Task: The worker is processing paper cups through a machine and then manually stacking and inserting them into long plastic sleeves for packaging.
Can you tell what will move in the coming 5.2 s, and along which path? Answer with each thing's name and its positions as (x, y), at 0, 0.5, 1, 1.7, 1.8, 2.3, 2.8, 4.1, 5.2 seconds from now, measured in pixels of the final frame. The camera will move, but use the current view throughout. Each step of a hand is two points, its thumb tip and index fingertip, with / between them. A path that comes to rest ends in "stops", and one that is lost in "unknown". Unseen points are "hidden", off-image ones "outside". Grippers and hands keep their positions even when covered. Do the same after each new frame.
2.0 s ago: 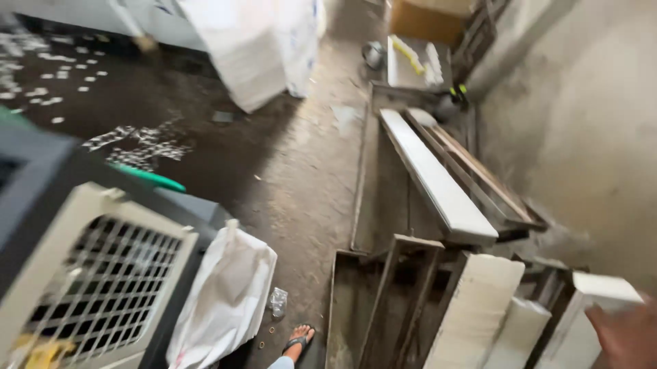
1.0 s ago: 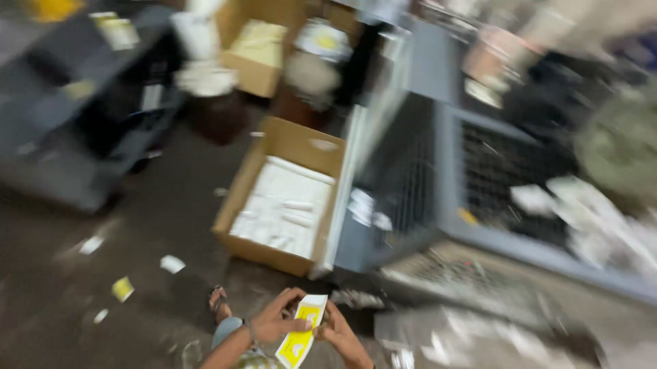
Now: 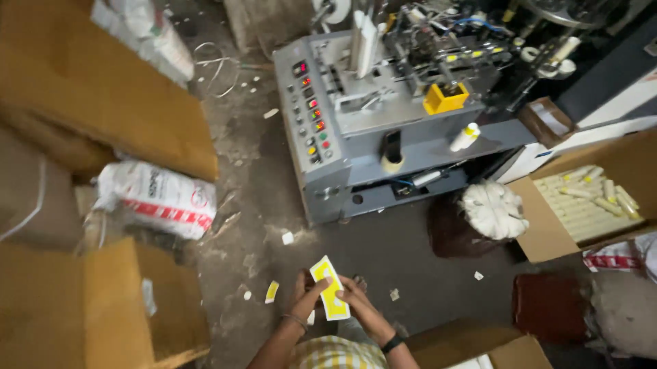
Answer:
stack of yellow and white paper cup blanks: (330, 288) (365, 197) (416, 82) (406, 101) (407, 98) (411, 91) (410, 93) (394, 68) (382, 113)
left hand: (329, 282)/(322, 276) (347, 196)/(344, 199) (370, 121)/(370, 128) (408, 108)/(405, 121) (409, 108)/(408, 120) (396, 92)/(392, 95) (395, 94)/(394, 93) (377, 63)/(390, 68) (374, 125)/(374, 110)
right hand: (345, 290)/(339, 277) (374, 196)/(368, 194) (410, 96)/(429, 79) (413, 97)/(417, 90) (415, 96)/(418, 86) (416, 93)/(420, 83) (417, 97)/(420, 85) (399, 78)/(395, 51) (417, 99)/(417, 89)

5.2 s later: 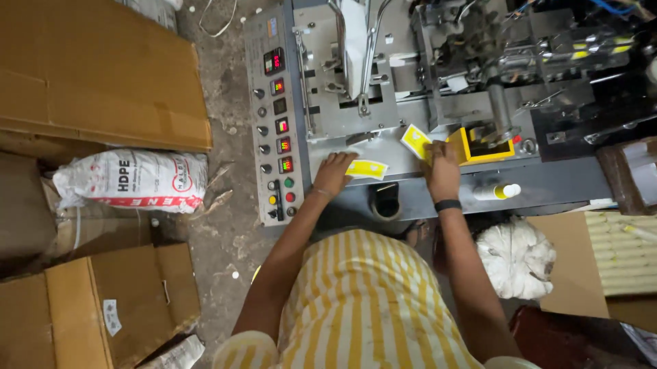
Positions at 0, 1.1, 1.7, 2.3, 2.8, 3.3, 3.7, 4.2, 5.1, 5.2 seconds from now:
stack of yellow and white paper cup blanks: (365, 169) (358, 160) (369, 167) (356, 141) (365, 168) (367, 167) (360, 150) (349, 148) (370, 151) (357, 139)
left hand: (351, 180)/(356, 157) (345, 135)/(350, 142) (366, 172)/(367, 152) (331, 98)/(350, 123) (359, 173)/(359, 162) (360, 173)/(361, 151) (351, 123)/(361, 130) (328, 114)/(338, 132) (363, 125)/(371, 128) (346, 115)/(362, 124)
right hand: (421, 163)/(427, 146) (369, 172)/(372, 158) (422, 160)/(430, 141) (369, 171)/(365, 147) (379, 179)/(376, 160) (416, 162)/(425, 146) (359, 188)/(360, 151) (356, 168)/(360, 154) (370, 175)/(372, 143) (360, 178)/(357, 145)

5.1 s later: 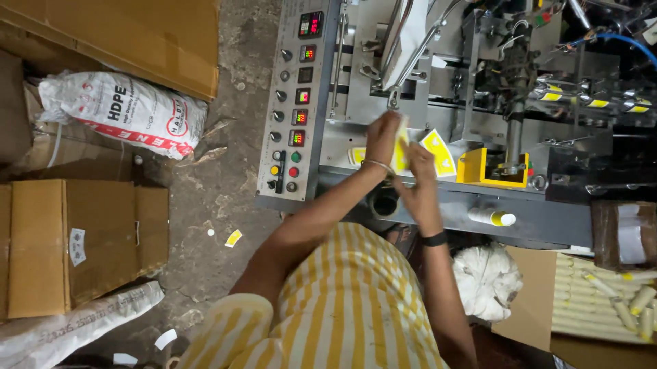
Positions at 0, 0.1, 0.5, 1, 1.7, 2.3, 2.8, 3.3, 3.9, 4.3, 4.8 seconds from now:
stack of yellow and white paper cup blanks: (400, 150) (393, 134) (387, 126) (385, 154) (398, 131) (384, 152) (385, 150) (423, 139) (388, 113) (386, 149) (416, 146)
left hand: (399, 120)/(405, 124) (386, 105)/(399, 119) (377, 76)/(388, 110) (365, 161)/(379, 146) (383, 90)/(400, 112) (385, 145)/(384, 142) (364, 159)/(375, 139) (409, 134)/(410, 115) (366, 65)/(384, 101) (376, 156)/(380, 144) (400, 141)/(403, 123)
right hand: (396, 175)/(409, 143) (386, 176)/(396, 141) (391, 154)/(400, 146) (428, 165)/(437, 150) (391, 168)/(404, 137) (394, 163)/(400, 147) (399, 163)/(409, 146) (422, 161)/(441, 135) (391, 151)/(398, 141) (402, 158)/(407, 144) (418, 166)/(433, 142)

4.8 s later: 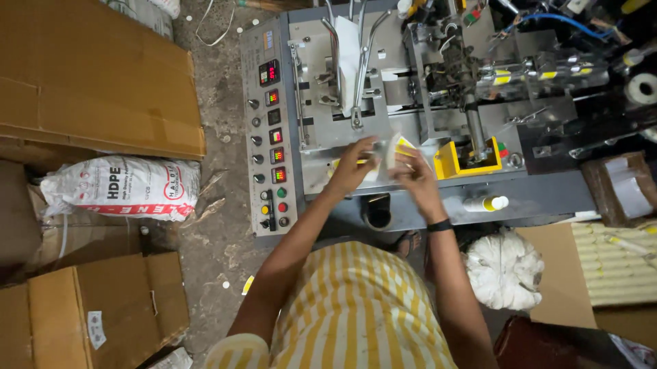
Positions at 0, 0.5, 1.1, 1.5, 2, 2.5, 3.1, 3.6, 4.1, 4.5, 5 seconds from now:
stack of yellow and white paper cup blanks: (386, 159) (354, 142) (363, 164) (367, 162) (352, 135) (363, 165) (365, 157) (350, 145) (365, 164) (372, 159) (346, 143)
left hand: (370, 158)/(369, 142) (324, 104)/(351, 133) (348, 178)/(353, 163) (370, 167)/(368, 145) (331, 103)/(347, 128) (351, 178)/(355, 163) (361, 131)/(365, 133) (330, 117)/(344, 137) (353, 174)/(359, 158) (370, 143)/(370, 136) (319, 106)/(345, 133)
right hand: (392, 177)/(399, 152) (363, 173)/(366, 164) (401, 169)/(412, 157) (398, 169)/(408, 146) (361, 171)/(363, 156) (393, 169)/(397, 153) (369, 188)/(372, 154) (364, 170)/(371, 158) (408, 172)/(415, 159) (380, 184)/(384, 152) (361, 169)/(367, 162)

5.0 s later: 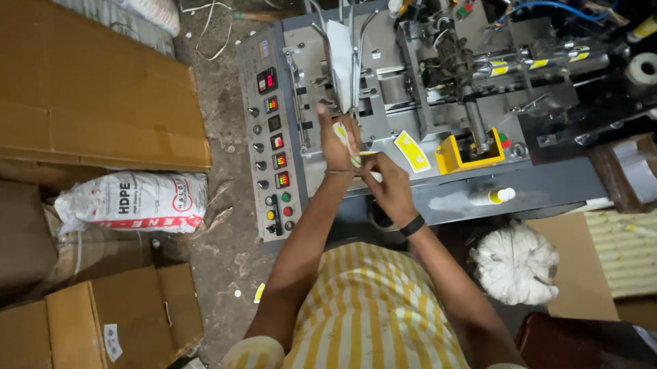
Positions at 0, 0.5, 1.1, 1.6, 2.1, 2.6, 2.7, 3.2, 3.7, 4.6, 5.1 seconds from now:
stack of yellow and white paper cup blanks: (347, 144) (366, 163) (366, 163) (362, 163) (358, 171) (355, 201) (356, 200) (365, 170) (360, 170) (357, 171) (364, 167)
left hand: (319, 109)/(346, 134) (356, 173)/(357, 157) (360, 138)/(367, 138) (373, 137)/(372, 166) (348, 165)/(339, 161) (355, 207)/(348, 209) (353, 206)/(352, 203) (348, 192)/(343, 157) (352, 183)/(330, 154) (350, 181)/(329, 157) (359, 189)/(352, 150)
right hand: (364, 169)/(369, 161) (404, 162)/(411, 148) (370, 187)/(370, 156) (352, 202)/(361, 195) (366, 177)/(376, 150) (354, 189)/(355, 173) (358, 194)/(357, 170) (376, 188)/(379, 151) (365, 185)/(383, 144) (361, 185)/(375, 148) (365, 180)/(373, 149)

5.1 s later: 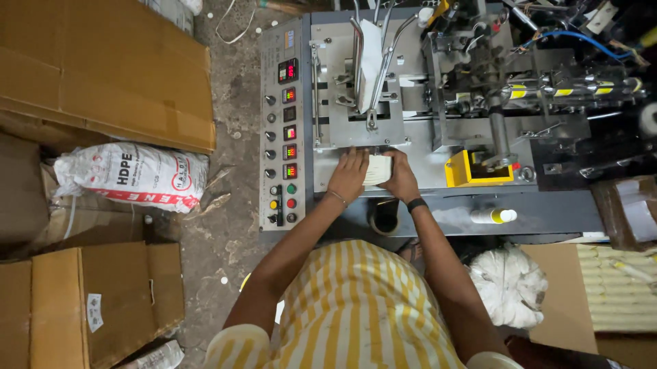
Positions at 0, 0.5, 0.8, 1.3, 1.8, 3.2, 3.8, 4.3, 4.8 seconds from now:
stack of yellow and white paper cup blanks: (374, 169) (372, 178) (363, 171) (352, 173) (360, 174) (363, 34) (358, 29) (368, 31) (368, 31)
left hand: (368, 190)/(367, 150) (362, 183)/(365, 165) (365, 185)/(359, 153) (362, 184)/(350, 155) (354, 182)/(349, 153) (338, 164)/(330, 149) (353, 81)/(341, 72) (360, 82)/(346, 80) (363, 92)/(353, 87)
right hand: (375, 183)/(387, 153) (379, 188)/(388, 158) (372, 186)/(375, 150) (345, 158)/(351, 127) (361, 212)/(362, 185) (377, 86)/(388, 65) (369, 74)/(378, 73) (387, 179)/(389, 173) (418, 252)/(419, 242)

